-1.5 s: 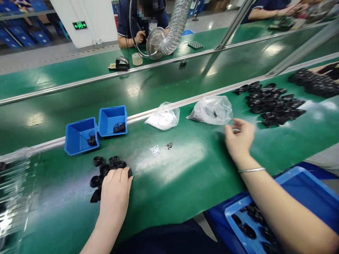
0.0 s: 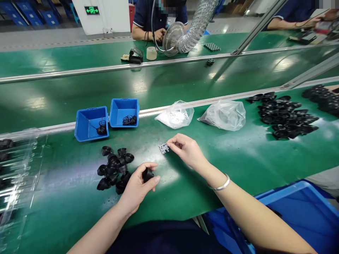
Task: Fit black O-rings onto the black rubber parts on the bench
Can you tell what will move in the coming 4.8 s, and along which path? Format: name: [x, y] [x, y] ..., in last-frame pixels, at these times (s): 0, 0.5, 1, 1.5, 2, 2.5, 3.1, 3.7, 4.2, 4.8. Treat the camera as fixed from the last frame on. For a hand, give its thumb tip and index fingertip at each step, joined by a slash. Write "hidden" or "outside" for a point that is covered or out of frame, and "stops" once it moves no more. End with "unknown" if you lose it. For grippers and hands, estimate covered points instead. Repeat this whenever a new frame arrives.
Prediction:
black rubber cup part: [148, 175] [151, 173] [152, 172] stops
left hand: [160, 175]/[157, 167] [151, 178]/[156, 164] [150, 179]/[156, 162] [158, 177]/[158, 164] [160, 181]/[161, 167] [157, 181]/[158, 166] stops
right hand: [169, 143]/[169, 147] [156, 174]/[152, 173] [155, 177]/[151, 176] [179, 158]/[176, 157] [184, 151]/[184, 154] [158, 174]/[155, 174] [158, 175]/[153, 174] [162, 183]/[151, 171] [162, 186]/[150, 172] [160, 187]/[149, 173]

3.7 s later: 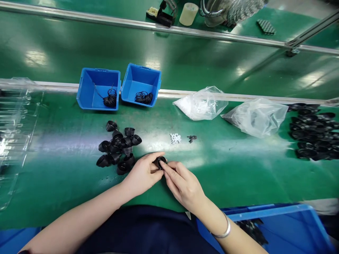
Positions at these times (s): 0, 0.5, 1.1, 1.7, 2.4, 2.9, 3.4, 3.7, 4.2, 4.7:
black rubber cup part: [161, 162] [160, 161] [160, 161] [161, 162] [165, 165] [166, 168] [166, 167] [163, 168] [173, 177] [255, 148]
left hand: [162, 172]/[166, 154] [162, 171]/[166, 152] [161, 171]/[166, 153] [162, 171]/[166, 153] [167, 162]/[174, 157] [171, 166]/[175, 161] [169, 162]/[176, 157] [171, 167]/[174, 159] [175, 192]/[174, 156] [143, 144]/[144, 133]
right hand: [168, 174]/[160, 160] [167, 176]/[160, 161] [165, 177]/[157, 161] [169, 176]/[159, 162] [186, 165]/[180, 156] [185, 161]/[179, 154] [186, 160]/[178, 154] [185, 164]/[179, 154] [170, 184]/[168, 167] [244, 149]/[264, 141]

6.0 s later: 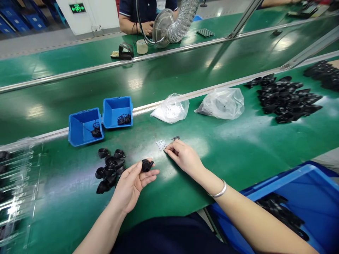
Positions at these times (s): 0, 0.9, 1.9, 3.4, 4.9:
black rubber cup part: [147, 165] [147, 170] [152, 172] [154, 174] [151, 173]
left hand: [143, 161]/[151, 159] [144, 163]/[150, 160] [156, 178]/[156, 161] [160, 179]/[159, 165] [154, 182]/[156, 164]
right hand: [167, 150]/[168, 152] [171, 148]/[172, 151] [160, 172]/[157, 173] [176, 149]/[175, 151] [160, 183]/[147, 174]

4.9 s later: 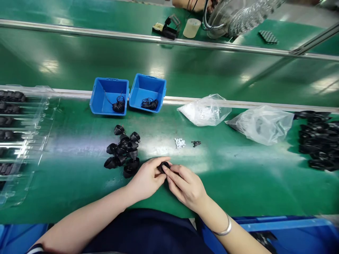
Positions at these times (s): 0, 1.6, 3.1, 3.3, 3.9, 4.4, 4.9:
black rubber cup part: [164, 167] [265, 162] hidden hidden hidden hidden hidden
black rubber cup part: hidden hidden hidden [162, 175] [155, 168] [159, 172] [158, 171]
right hand: [170, 179]/[163, 167] [258, 156]/[256, 152] [187, 147]/[186, 148] [186, 145]/[184, 147] [187, 146]/[185, 149] [185, 161]/[182, 164] [163, 177]/[159, 173]

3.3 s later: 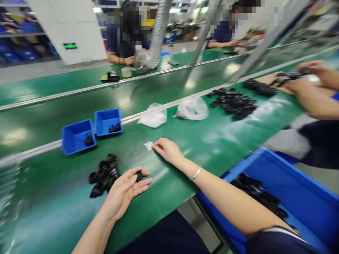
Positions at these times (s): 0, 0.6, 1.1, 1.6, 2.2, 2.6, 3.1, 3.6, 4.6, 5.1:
left hand: [138, 175]/[140, 165] [131, 171]/[142, 174] [140, 177]/[139, 167] [139, 182]/[141, 167] [139, 183]/[142, 166] [138, 181]/[140, 166] [139, 181]/[141, 165] [141, 177]/[139, 168] [141, 179]/[139, 169] [141, 182]/[140, 169]
right hand: [153, 146]/[153, 149] [153, 146]/[155, 149] [149, 156]/[149, 159] [141, 178]/[138, 177] [141, 179]/[138, 180] [142, 178]/[137, 176] [141, 176]/[136, 176] [162, 146]/[161, 148] [146, 166]/[143, 166] [141, 179]/[137, 177]

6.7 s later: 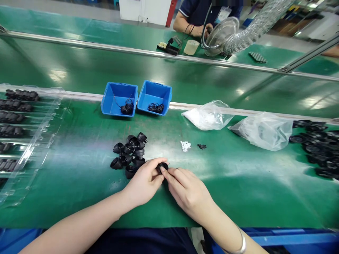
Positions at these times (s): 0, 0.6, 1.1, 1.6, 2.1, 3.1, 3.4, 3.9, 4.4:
left hand: [163, 176]/[168, 161] [162, 177]/[168, 159] [167, 175]/[169, 158] [165, 178]/[168, 159] [165, 177]/[168, 159] [164, 179]/[167, 159] [164, 180]/[167, 157] [167, 177]/[167, 157] [167, 183]/[169, 160]
right hand: [170, 181]/[160, 168] [170, 180]/[161, 168] [173, 181]/[167, 166] [169, 182]/[161, 167] [170, 179]/[161, 166] [169, 182]/[161, 166] [171, 179]/[161, 165] [172, 179]/[164, 164] [171, 181]/[161, 168]

